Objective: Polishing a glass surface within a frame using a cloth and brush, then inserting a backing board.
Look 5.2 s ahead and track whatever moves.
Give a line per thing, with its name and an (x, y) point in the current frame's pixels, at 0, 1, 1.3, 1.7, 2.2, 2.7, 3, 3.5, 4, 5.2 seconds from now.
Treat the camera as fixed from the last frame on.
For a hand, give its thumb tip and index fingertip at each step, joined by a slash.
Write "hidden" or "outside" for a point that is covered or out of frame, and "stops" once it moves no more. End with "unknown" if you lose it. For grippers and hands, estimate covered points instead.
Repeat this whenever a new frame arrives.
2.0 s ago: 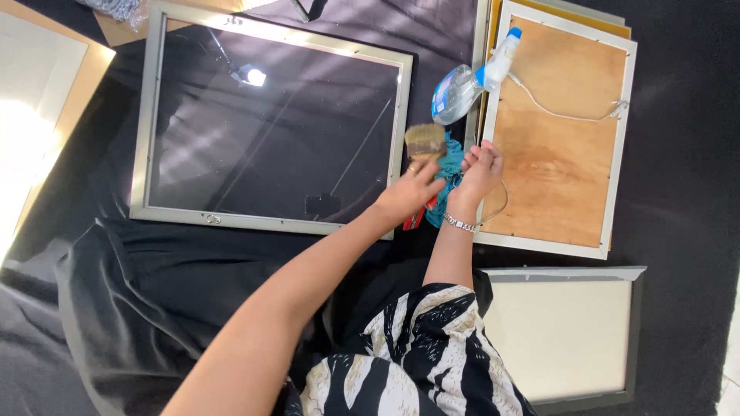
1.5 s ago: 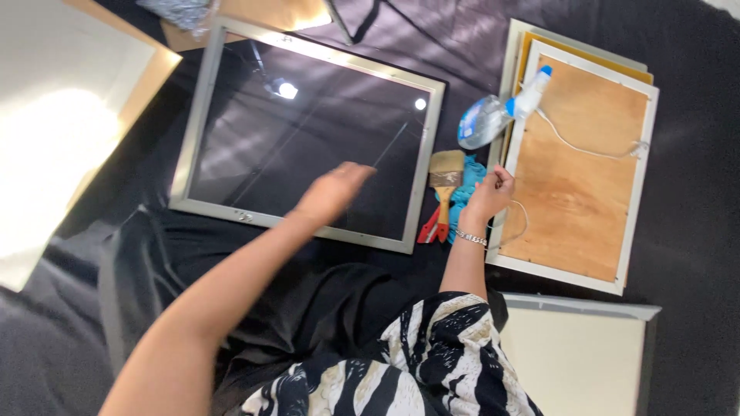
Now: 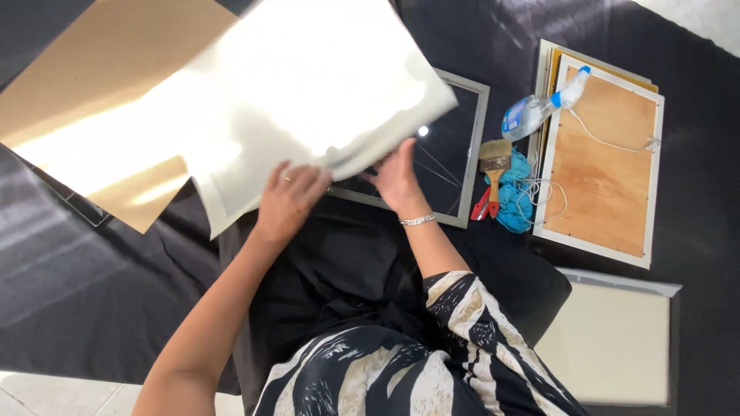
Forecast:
white paper sheet with mat border: (310, 98) (372, 121) (371, 121) (370, 125) (368, 126) (367, 125) stops
left hand: (319, 184)/(330, 175) (273, 168)/(257, 160) (273, 171)/(254, 159) (270, 170)/(250, 154) (269, 175)/(254, 152) (274, 181)/(253, 150) (275, 177)/(253, 152) (306, 176)/(256, 148) (347, 201)/(357, 186) (312, 184)/(283, 146)
right hand: (419, 131)/(382, 124) (423, 190)/(425, 194) (444, 190)/(463, 203) (463, 174)/(462, 170) (453, 190)/(452, 177) (444, 191)/(464, 177) (436, 188)/(462, 174) (424, 189)/(456, 161) (390, 201)/(383, 195) (421, 205)/(431, 190)

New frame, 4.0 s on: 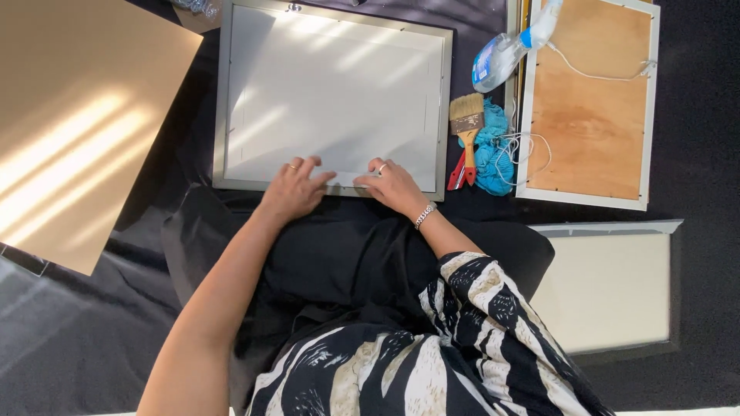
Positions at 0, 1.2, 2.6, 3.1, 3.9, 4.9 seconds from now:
tan backing board: (68, 117) (68, 117) (68, 117) (68, 117) (71, 105) (301, 72)
left hand: (322, 191)/(330, 174) (283, 175)/(244, 138) (317, 202)/(335, 172) (317, 194)/(331, 177) (153, 131)/(164, 141) (317, 155)/(315, 152)
right hand: (369, 187)/(359, 181) (405, 184)/(414, 167) (387, 164)/(382, 142) (386, 169)/(386, 143) (419, 154)/(410, 152) (465, 122)/(451, 127)

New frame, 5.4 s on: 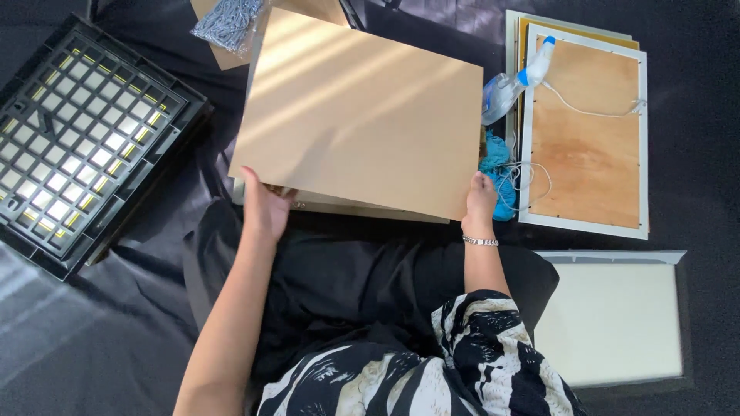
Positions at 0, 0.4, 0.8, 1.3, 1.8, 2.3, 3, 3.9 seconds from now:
tan backing board: (362, 116) (349, 135) (340, 135) (338, 132) (337, 134) (339, 136) (334, 135) (332, 137)
left hand: (247, 168)/(268, 155) (224, 176)/(229, 170) (218, 179)/(226, 173) (214, 180)/(222, 173) (225, 187)/(225, 178) (236, 195)/(232, 182) (232, 191)/(225, 175) (222, 179)/(219, 177)
right hand: (480, 171)/(473, 173) (460, 181)/(451, 183) (447, 178)/(444, 177) (440, 176)/(441, 173) (437, 179)/(443, 172) (433, 188)/(441, 174) (429, 193)/(439, 173) (437, 187)/(442, 169)

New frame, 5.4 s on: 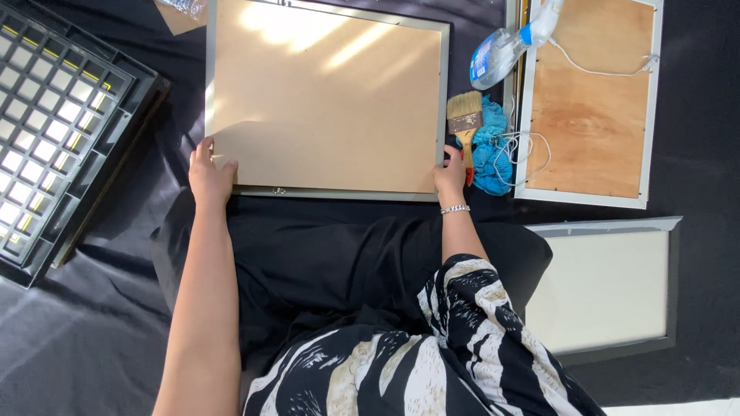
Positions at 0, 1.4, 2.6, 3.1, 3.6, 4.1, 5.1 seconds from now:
left hand: (235, 163)/(213, 139) (269, 181)/(223, 132) (220, 139)/(222, 135) (213, 131)/(219, 127) (228, 136)/(220, 135) (274, 178)/(225, 136) (257, 165)/(220, 138)
right hand: (436, 166)/(446, 147) (403, 170)/(447, 145) (424, 152)/(447, 147) (444, 150)/(445, 157) (437, 155)/(450, 148) (429, 159)/(440, 143) (429, 160)/(434, 152)

